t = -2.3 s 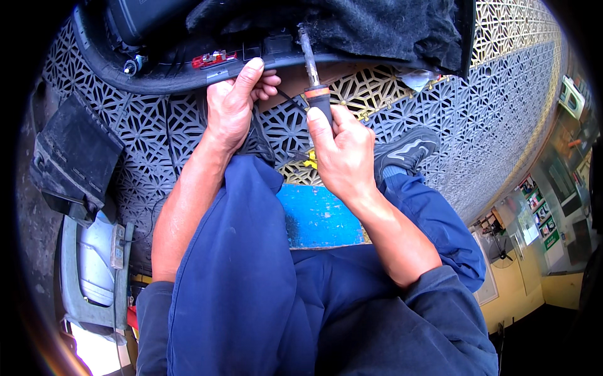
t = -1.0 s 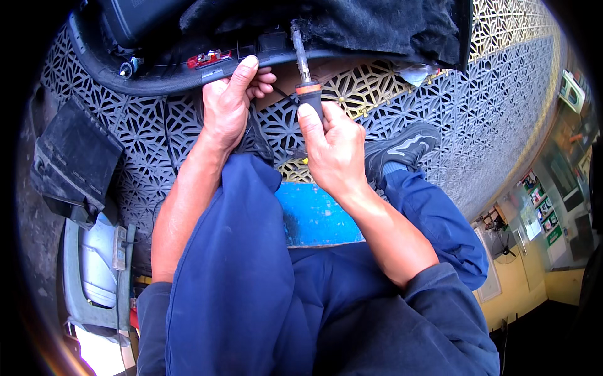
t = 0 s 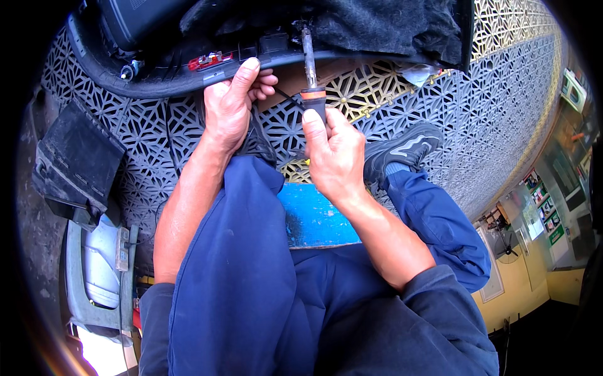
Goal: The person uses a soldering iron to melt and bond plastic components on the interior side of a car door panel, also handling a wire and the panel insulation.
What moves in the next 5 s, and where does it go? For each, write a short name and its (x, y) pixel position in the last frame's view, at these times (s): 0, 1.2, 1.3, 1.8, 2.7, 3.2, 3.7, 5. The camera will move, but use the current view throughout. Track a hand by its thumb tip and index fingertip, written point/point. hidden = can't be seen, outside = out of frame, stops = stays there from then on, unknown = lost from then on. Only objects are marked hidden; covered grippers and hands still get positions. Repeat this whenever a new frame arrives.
right hand: (307, 112)/(308, 128) (305, 106)/(306, 129) (306, 109)/(306, 131) (306, 112)/(302, 133) (310, 110)/(305, 132) (309, 117)/(308, 142) (307, 119)/(308, 141) (316, 115)/(305, 131)

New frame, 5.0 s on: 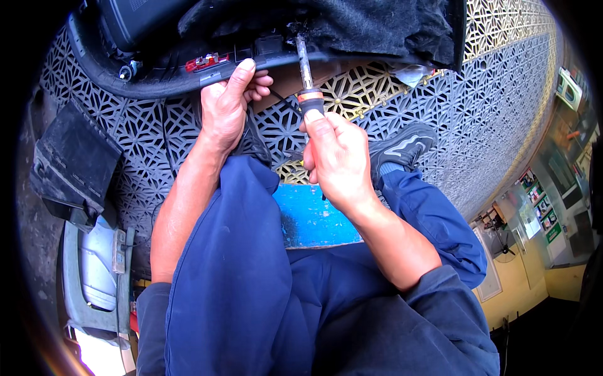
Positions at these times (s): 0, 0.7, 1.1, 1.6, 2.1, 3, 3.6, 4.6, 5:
soldering iron with black and orange handle: (310, 95) (309, 96) (311, 97) (313, 99) (309, 88) (307, 97) (345, 93) (367, 115) (419, 179)
right hand: (311, 115)/(300, 132) (307, 115)/(299, 131) (307, 116)/(300, 131) (309, 116)/(299, 131) (305, 107)/(295, 123) (303, 117)/(299, 132) (348, 117)/(361, 110) (365, 139)/(375, 130) (402, 187)/(401, 193)

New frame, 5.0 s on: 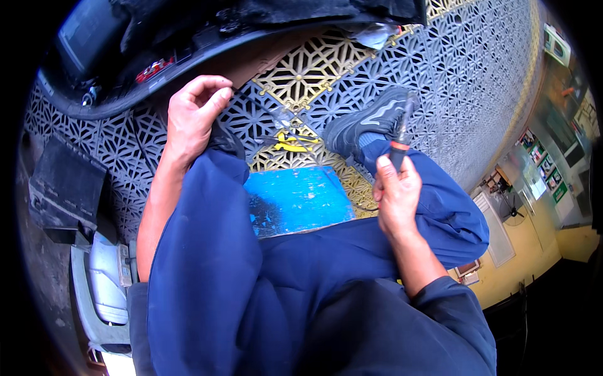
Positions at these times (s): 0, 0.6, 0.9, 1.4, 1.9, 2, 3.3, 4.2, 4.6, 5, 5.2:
soldering iron with black and orange handle: (399, 146) (373, 151) (378, 153) (379, 146) (297, 78) (298, 82) (289, 70) (226, 47) (150, 71) (171, 64) (167, 61)
left hand: (229, 92)/(230, 86) (295, 129)/(294, 125) (291, 131)/(290, 128) (306, 96)/(305, 89) (216, 33)/(215, 25) (220, 28)/(216, 23) (239, 89)/(235, 84) (210, 119)/(201, 79) (118, 110)/(120, 92) (132, 97)/(133, 78) (128, 95)/(128, 80)
right hand: (381, 156)/(382, 163) (354, 164)/(355, 168) (360, 162)/(361, 167) (359, 154)/(361, 158) (292, 101)/(301, 93) (292, 103)/(301, 95) (291, 90)/(302, 85) (191, 80)/(194, 71) (130, 86)/(119, 101) (153, 71)/(138, 88) (147, 71)/(132, 87)

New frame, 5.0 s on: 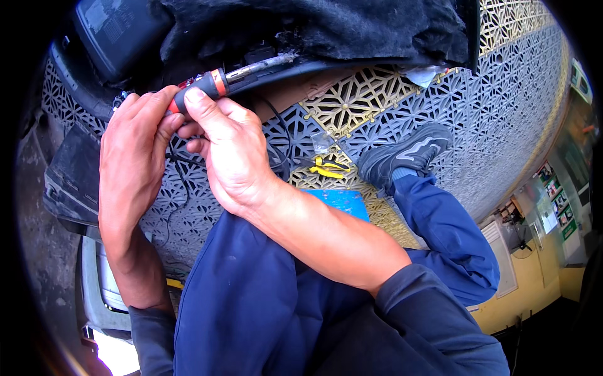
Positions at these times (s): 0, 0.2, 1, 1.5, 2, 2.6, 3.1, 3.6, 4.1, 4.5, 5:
soldering iron with black and orange handle: (218, 83) (212, 79) (211, 75) (213, 74) (213, 73) (214, 72) (215, 71) stops
left hand: (171, 114)/(172, 91) (166, 111)/(166, 92) (157, 105)/(161, 85) (157, 102)/(162, 82) unknown
right hand: (198, 91)/(179, 105) (190, 89)/(172, 104) (189, 83)/(169, 100) (192, 82)/(171, 98) (192, 81)/(172, 96) (194, 79)/(172, 94) (199, 77)/(172, 92) (204, 74)/(175, 91) stops

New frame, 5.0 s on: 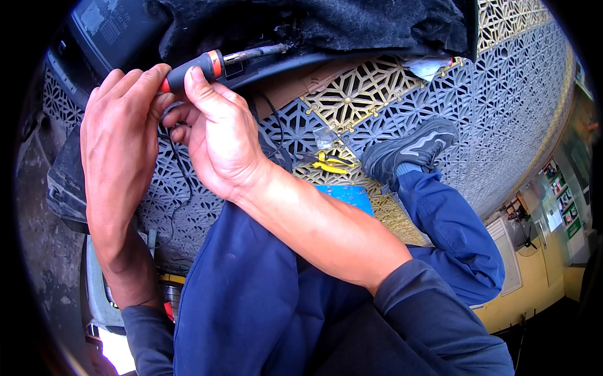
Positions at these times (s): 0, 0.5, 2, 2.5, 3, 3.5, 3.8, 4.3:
soldering iron with black and orange handle: (216, 63) (207, 65) (391, 94) (370, 69) (370, 67) (368, 68) (372, 72) (366, 68)
black felt insulation sheet: (351, 22) (351, 22) (392, 19) stops
left hand: (153, 95)/(157, 69) (148, 100)/(151, 73) outside outside stops
right hand: (201, 66)/(171, 85) (191, 73)/(163, 89) (395, 113)/(400, 92) (377, 87)/(384, 69) (377, 83)/(383, 63) (376, 83)/(381, 66) (379, 86)/(385, 71) (373, 84)/(381, 71)

